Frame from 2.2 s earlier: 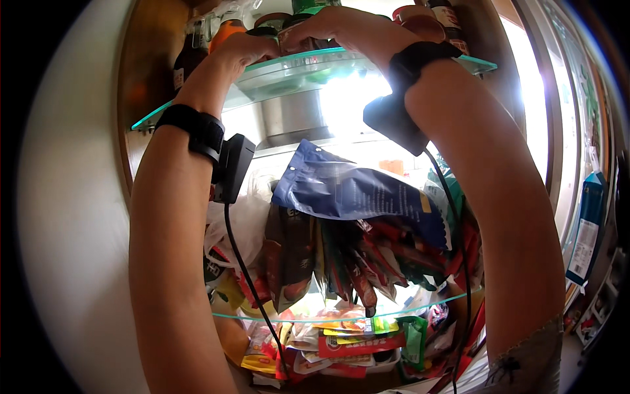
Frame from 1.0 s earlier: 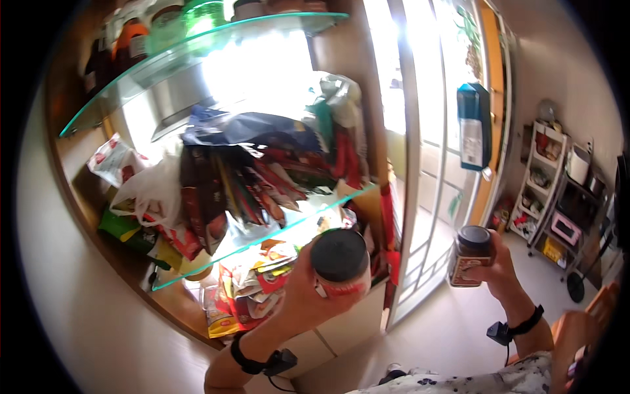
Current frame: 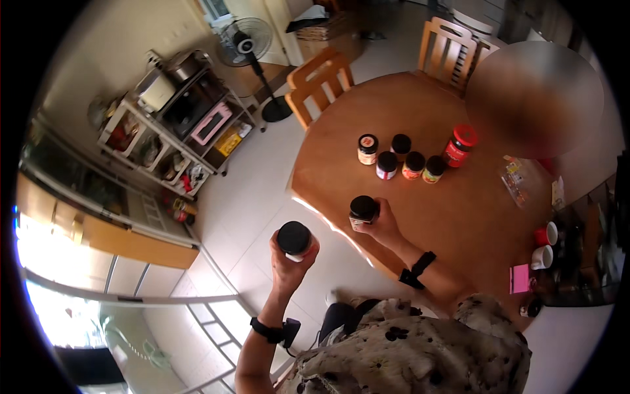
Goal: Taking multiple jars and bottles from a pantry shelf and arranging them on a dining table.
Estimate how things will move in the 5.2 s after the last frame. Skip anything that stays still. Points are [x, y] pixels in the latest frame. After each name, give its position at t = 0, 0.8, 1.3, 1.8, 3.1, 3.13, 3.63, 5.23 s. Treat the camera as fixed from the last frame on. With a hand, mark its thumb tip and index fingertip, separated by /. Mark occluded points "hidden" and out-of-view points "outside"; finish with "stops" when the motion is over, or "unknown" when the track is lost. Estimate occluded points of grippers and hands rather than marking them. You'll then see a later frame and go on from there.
round black-lidded jar with red label: [295, 241] [341, 143] [345, 140] stops
square black-lidded jar with brown label: [363, 213] [374, 132] [371, 141] [365, 129] stops
left hand: [315, 247]/[285, 226] [351, 155]/[339, 139] [353, 162]/[337, 135] [306, 245]/[279, 228] unknown
right hand: [358, 220]/[370, 199] [371, 138]/[384, 125] [379, 143]/[391, 130] [338, 204]/[339, 189] unknown

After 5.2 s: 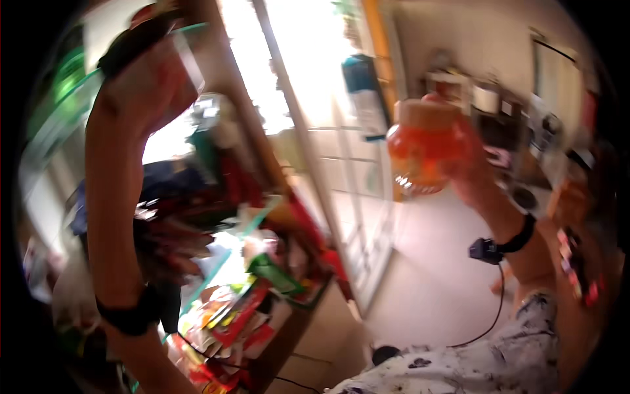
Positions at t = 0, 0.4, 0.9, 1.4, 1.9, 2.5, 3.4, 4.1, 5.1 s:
black-lidded jar with red and white label: [157, 69] [386, 192] [531, 227] [546, 237] [548, 238] stops
amber honey jar with gold lid: [425, 144] [542, 253] [564, 275] [557, 261] [558, 249] [560, 245] [560, 245] hidden hidden
left hand: [171, 67]/[174, 50] [395, 202]/[386, 174] [532, 245]/[527, 218] [545, 251]/[544, 231] [549, 250]/[546, 234] [513, 264]/[518, 256] [442, 266]/[424, 250] [257, 272]/[210, 229] [82, 128]/[68, 85]
right hand: [436, 158]/[428, 99] [528, 268]/[551, 235] [554, 279]/[569, 272] [547, 268]/[559, 263] [544, 261]/[559, 256] [526, 295]/[533, 285] [503, 274]/[502, 266] [423, 168]/[412, 149] [155, 14]/[170, 2]

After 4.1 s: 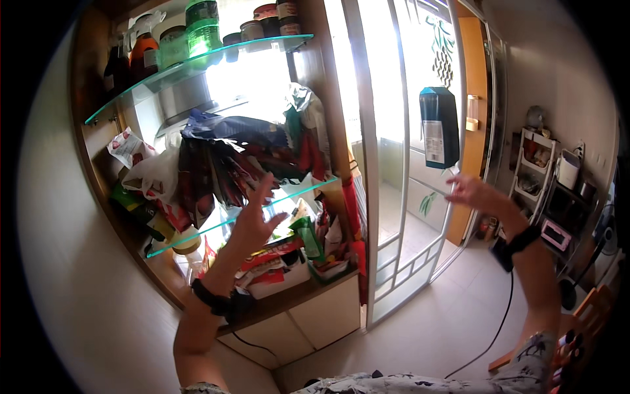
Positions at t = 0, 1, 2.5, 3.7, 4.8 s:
black-lidded sauce jar with cream label: [287, 9] [279, 11] [279, 6] hidden [561, 300]
black-lidded sauce jar with white label: [289, 27] [289, 27] [282, 24] [355, 96] [587, 325]
left hand: [284, 215]/[268, 174] [202, 79]/[195, 47] [203, 84]/[200, 47] [277, 90]/[292, 78] [549, 319]/[556, 306]
right hand: [445, 198]/[448, 182] [269, 17]/[282, 7] [269, 16]/[282, 10] [332, 50]/[357, 35] [581, 326]/[592, 317]

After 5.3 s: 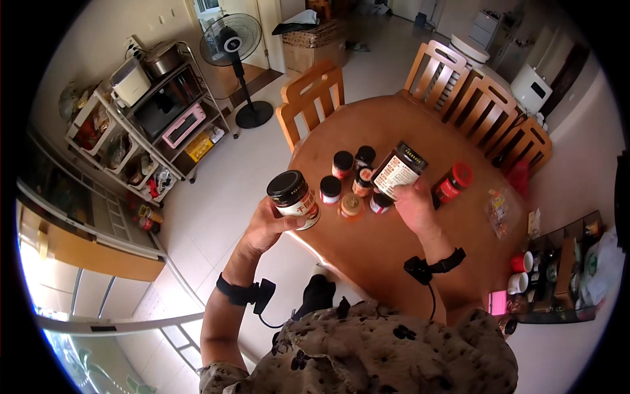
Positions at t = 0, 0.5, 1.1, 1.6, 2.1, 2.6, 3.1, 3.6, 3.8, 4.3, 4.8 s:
black-lidded sauce jar with cream label: [293, 200] [300, 144] [324, 148] [330, 149] [330, 149] [330, 149] hidden hidden hidden hidden hidden
black-lidded sauce jar with white label: [399, 171] [361, 131] [351, 144] [347, 142] [347, 142] [347, 142] hidden hidden hidden hidden hidden
left hand: [304, 220]/[305, 187] [312, 165]/[308, 143] [332, 164]/[321, 146] [327, 171]/[314, 147] [260, 221]/[258, 215] [251, 283]/[253, 284] [249, 370]/[247, 364] unknown
right hand: [396, 185]/[390, 158] [359, 131]/[360, 125] [350, 152]/[357, 139] [355, 155]/[365, 142] [380, 226]/[380, 218] [349, 276]/[347, 271] [330, 310]/[326, 306] outside outside unknown

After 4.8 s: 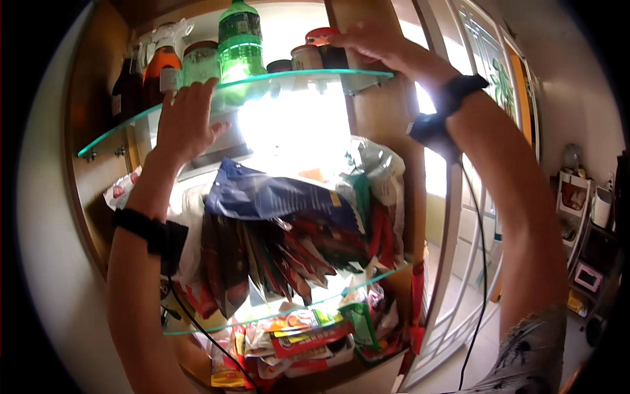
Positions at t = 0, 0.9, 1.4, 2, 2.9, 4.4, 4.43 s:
black-lidded jar with dark red label: [280, 71] [280, 71] [280, 71] [280, 71] [276, 64] [204, 186] [212, 200]
small red-lidded jar with cream label: [306, 58] [315, 57] [352, 50] [344, 51] [332, 44] [381, 42] [386, 47]
left hand: [220, 118]/[213, 73] [220, 123]/[206, 76] [278, 47]/[255, 39] [289, 76]/[272, 60] [293, 65]/[270, 51] [241, 187]/[183, 75] [250, 208]/[188, 88]
right hand: [326, 40]/[342, 46] [310, 56]/[305, 53] [336, 48]/[338, 43] [331, 58]/[323, 50] [320, 46]/[318, 40] [373, 31]/[373, 31] [379, 33]/[378, 31]

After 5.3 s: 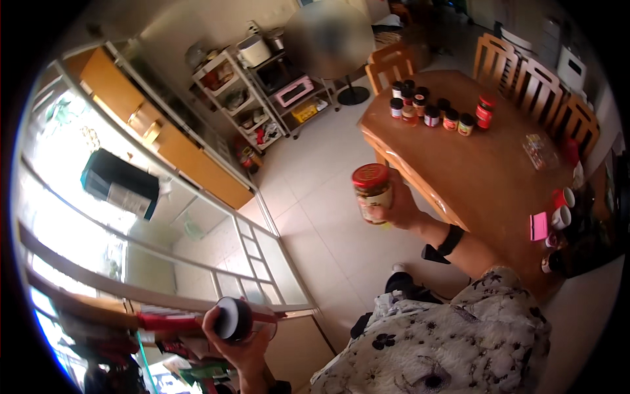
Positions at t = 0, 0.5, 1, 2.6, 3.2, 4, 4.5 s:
black-lidded jar with dark red label: [242, 320] [354, 157] [367, 98] hidden hidden hidden [387, 96]
small red-lidded jar with cream label: [373, 194] [444, 169] [443, 150] [437, 86] [435, 105] [437, 97] [437, 97]
small yellow packet: [387, 226] [454, 163] [429, 107] [442, 136] [479, 140] [562, 164] [562, 164]
left hand: [267, 325]/[216, 306] [363, 169]/[339, 147] [376, 106]/[363, 95] [441, 90]/[438, 77] [438, 111]/[439, 96] [409, 105]/[404, 86] [405, 125]/[403, 108]
right hand: [368, 208]/[372, 170] [437, 171]/[446, 157] [437, 149]/[445, 143] [450, 165]/[439, 171] [482, 179]/[477, 179] [553, 194]/[552, 195] [482, 192]/[482, 194]

